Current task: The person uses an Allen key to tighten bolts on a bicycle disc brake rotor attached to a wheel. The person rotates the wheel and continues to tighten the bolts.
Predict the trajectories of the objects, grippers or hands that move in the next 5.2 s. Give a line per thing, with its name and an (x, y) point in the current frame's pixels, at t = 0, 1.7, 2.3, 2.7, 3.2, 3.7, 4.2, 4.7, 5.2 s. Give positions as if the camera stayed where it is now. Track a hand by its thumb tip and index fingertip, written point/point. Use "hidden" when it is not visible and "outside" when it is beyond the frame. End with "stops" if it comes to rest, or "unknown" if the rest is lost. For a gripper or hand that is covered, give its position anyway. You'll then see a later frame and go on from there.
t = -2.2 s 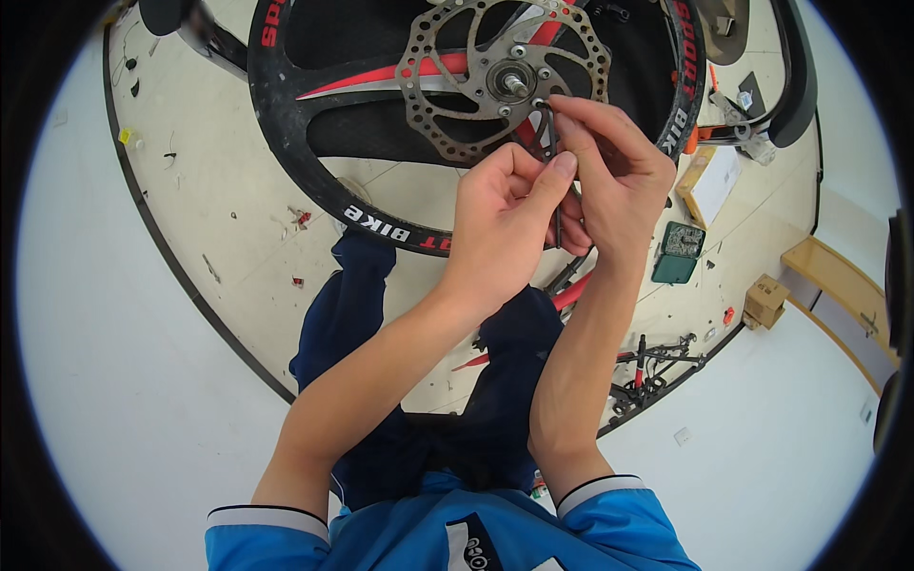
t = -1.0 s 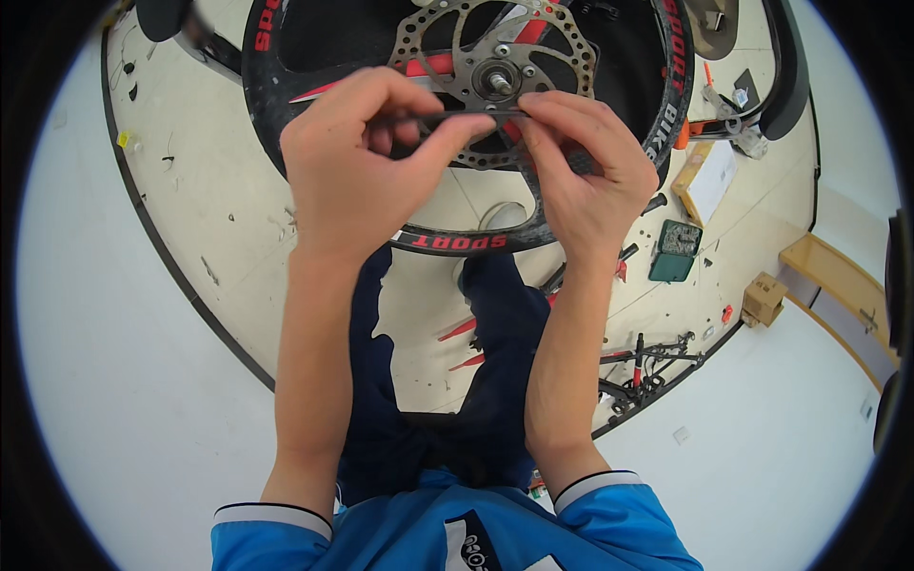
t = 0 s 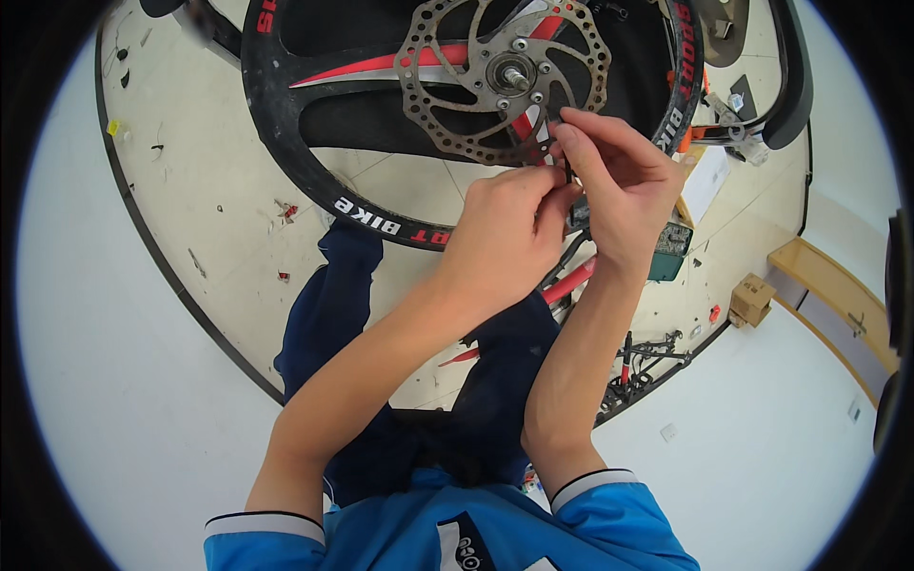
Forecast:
black L-shaped Allen key: (567, 174) (487, 78) (571, 135) (570, 132) (608, 133) (579, 144) (575, 145) (583, 143) (582, 137)
left hand: (563, 193)/(564, 194) (467, 81)/(445, 37) (511, 156)/(528, 138) (523, 148)/(529, 131) (523, 127)/(518, 106) (534, 141)/(542, 116) (532, 145)/(543, 115) (531, 129)/(551, 101) (536, 137)/(549, 111)
right hand: (565, 135)/(567, 113) (528, 114)/(538, 100) (607, 125)/(619, 110) (598, 137)/(618, 107) (599, 132)/(608, 117) (555, 133)/(584, 137) (549, 133)/(573, 115) (560, 129)/(580, 130) (562, 137)/(581, 116)

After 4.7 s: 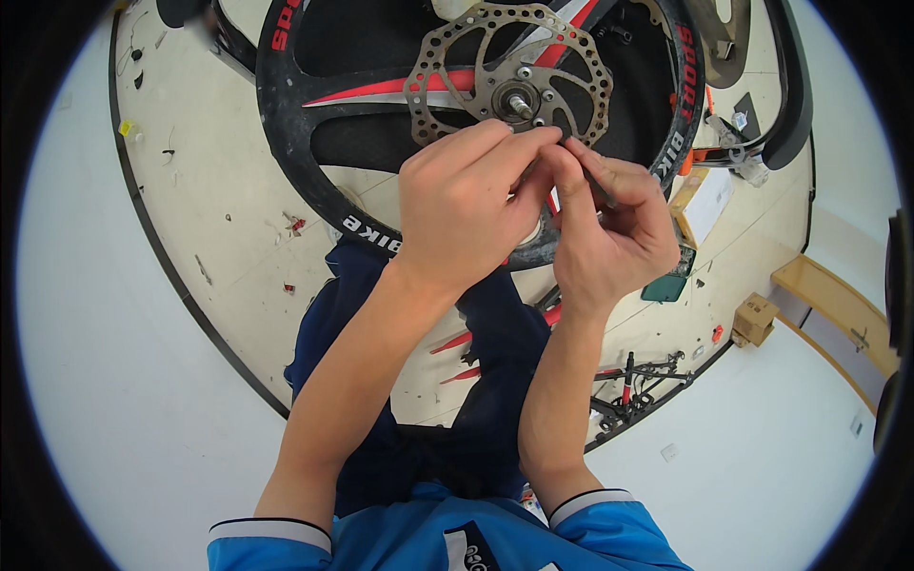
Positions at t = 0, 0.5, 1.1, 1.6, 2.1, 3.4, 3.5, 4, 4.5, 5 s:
black L-shaped Allen key: (583, 168) (581, 163) (587, 159) (582, 166) hidden hidden hidden (527, 96) (646, 158) (630, 142)
left hand: (533, 154)/(552, 127) (537, 162)/(549, 136) (597, 177)/(552, 218) (613, 165)/(572, 216) (577, 107)/(536, 167) (560, 97)/(512, 118) (576, 105)/(523, 125) (578, 108)/(528, 118) (619, 171)/(613, 168) (559, 178)/(553, 177)
right hand: (560, 155)/(579, 156) (562, 163)/(580, 142) (567, 147)/(595, 146) (549, 145)/(579, 138) (510, 122)/(550, 124) (502, 108)/(518, 119) (512, 111)/(525, 122) (513, 105)/(525, 120) (629, 161)/(638, 161) (614, 122)/(620, 132)

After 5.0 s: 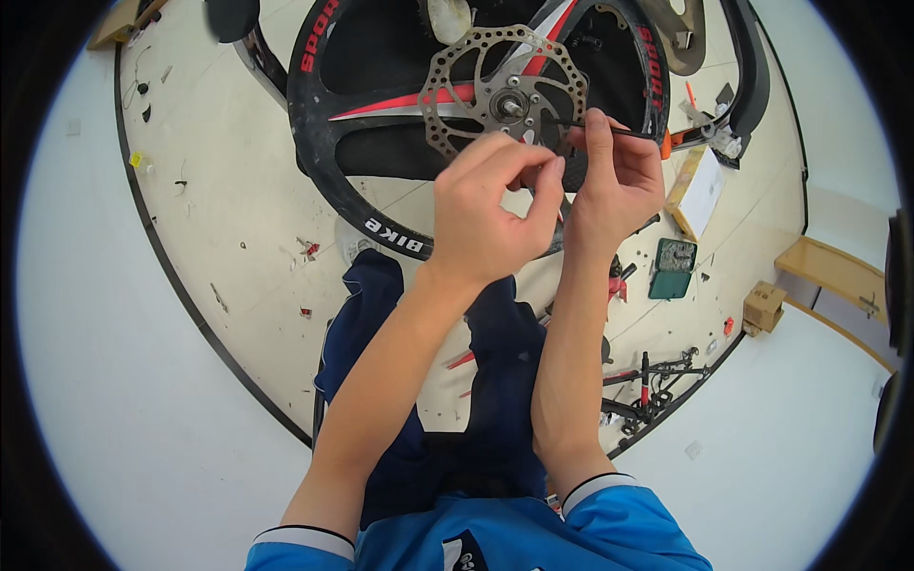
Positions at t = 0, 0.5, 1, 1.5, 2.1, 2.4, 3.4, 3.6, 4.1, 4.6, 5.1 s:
black L-shaped Allen key: (607, 130) (585, 149) (612, 119) (593, 112) (575, 135) (575, 122) (577, 125) (575, 120) (615, 140) (610, 124) (597, 114)
left hand: (550, 165)/(546, 164) (520, 132)/(520, 124) (518, 122)/(517, 113) (523, 124)/(521, 112) (534, 123)/(530, 110) (542, 125)/(547, 102) (550, 123)/(543, 108) (546, 121)/(550, 98) (521, 120)/(520, 95) (468, 101)/(458, 87) (486, 89)/(444, 75)
right hand: (591, 115)/(598, 123) (559, 134)/(567, 134) (604, 111)/(614, 107) (580, 106)/(590, 101) (542, 110)/(563, 111) (555, 123)/(570, 104) (552, 117)/(567, 99) (554, 118)/(568, 102) (606, 132)/(611, 120) (584, 119)/(583, 105) (577, 117)/(571, 102)

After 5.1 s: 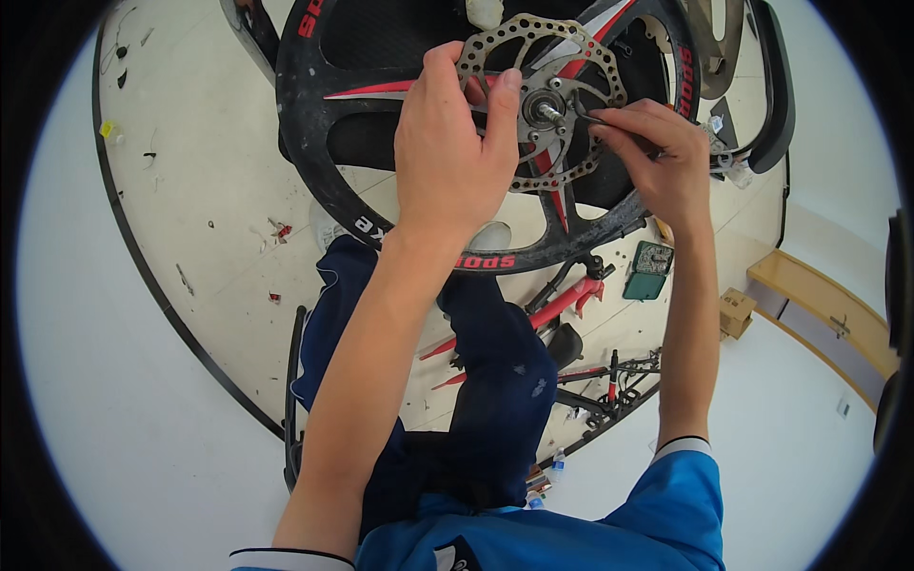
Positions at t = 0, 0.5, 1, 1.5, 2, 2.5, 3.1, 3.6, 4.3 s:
black L-shaped Allen key: (628, 131) (627, 128) (620, 130) (606, 139) (594, 144) (626, 138) (617, 92) (646, 117) (623, 108)
right hand: (606, 129)/(603, 113) (610, 125)/(608, 111) (607, 128)/(607, 111) (591, 135)/(587, 123) (577, 136)/(584, 128) (610, 125)/(594, 126) (624, 81)/(608, 97) (672, 107)/(657, 98) (628, 102)/(631, 96)

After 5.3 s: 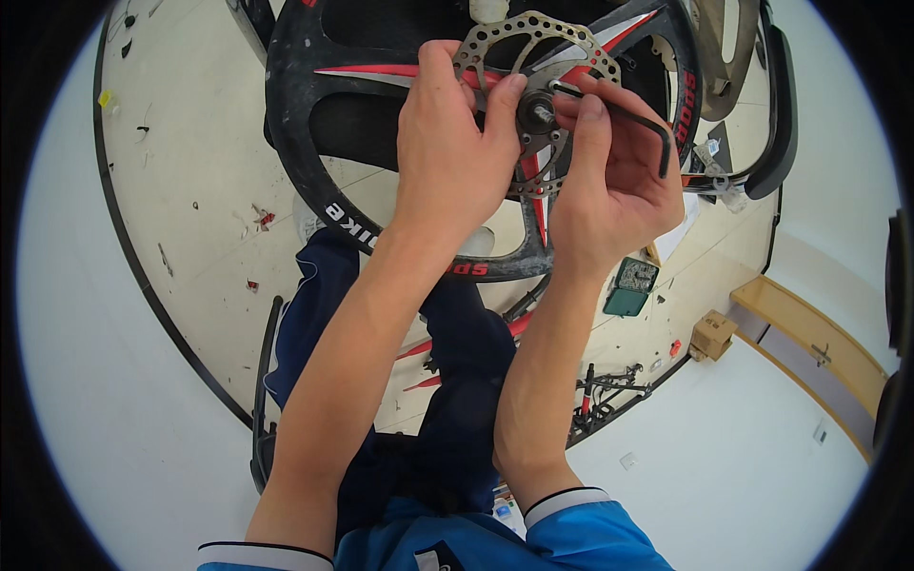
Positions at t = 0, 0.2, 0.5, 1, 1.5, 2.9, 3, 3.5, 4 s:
black L-shaped Allen key: (618, 111) (615, 115) (602, 114) (611, 119) (645, 114) (617, 67) (607, 69) stops
right hand: (576, 90)/(606, 86) (574, 96)/(595, 98) (570, 92)/(590, 78) (585, 95)/(597, 89) (632, 110)/(631, 87) (623, 86)/(608, 65) (603, 94)/(588, 64) (597, 96)/(596, 72) (598, 91)/(601, 68)

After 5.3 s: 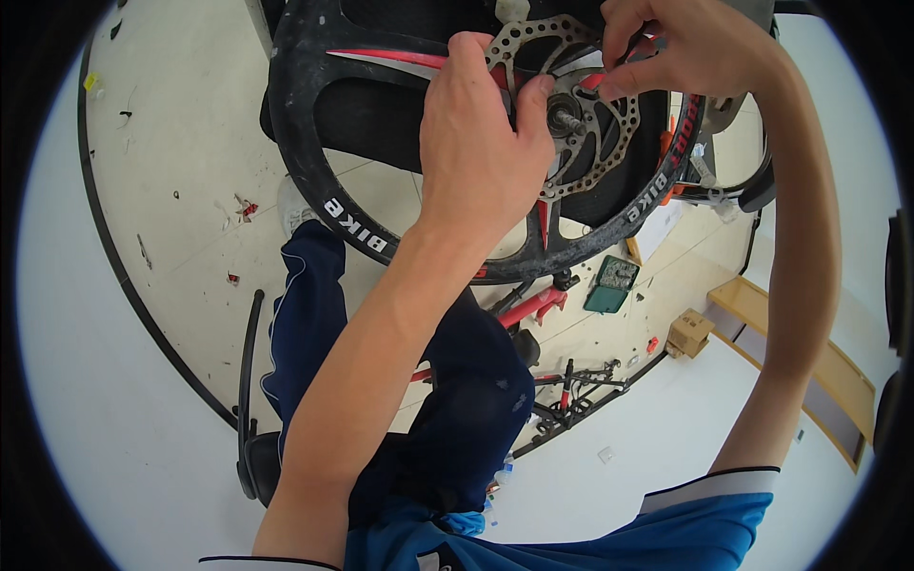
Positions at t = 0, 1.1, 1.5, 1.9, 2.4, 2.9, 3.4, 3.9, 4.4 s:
black L-shaped Allen key: (623, 57) (611, 64) (614, 58) (623, 51) (621, 116) (624, 164) (613, 108) (600, 100) (595, 92)
right hand: (602, 93)/(618, 75) (602, 95)/(614, 76) (598, 98)/(622, 70) (599, 84)/(624, 69) (620, 123)/(608, 110) (626, 171)/(620, 153) (605, 113)/(597, 90) (599, 109)/(594, 92) (608, 98)/(594, 82)

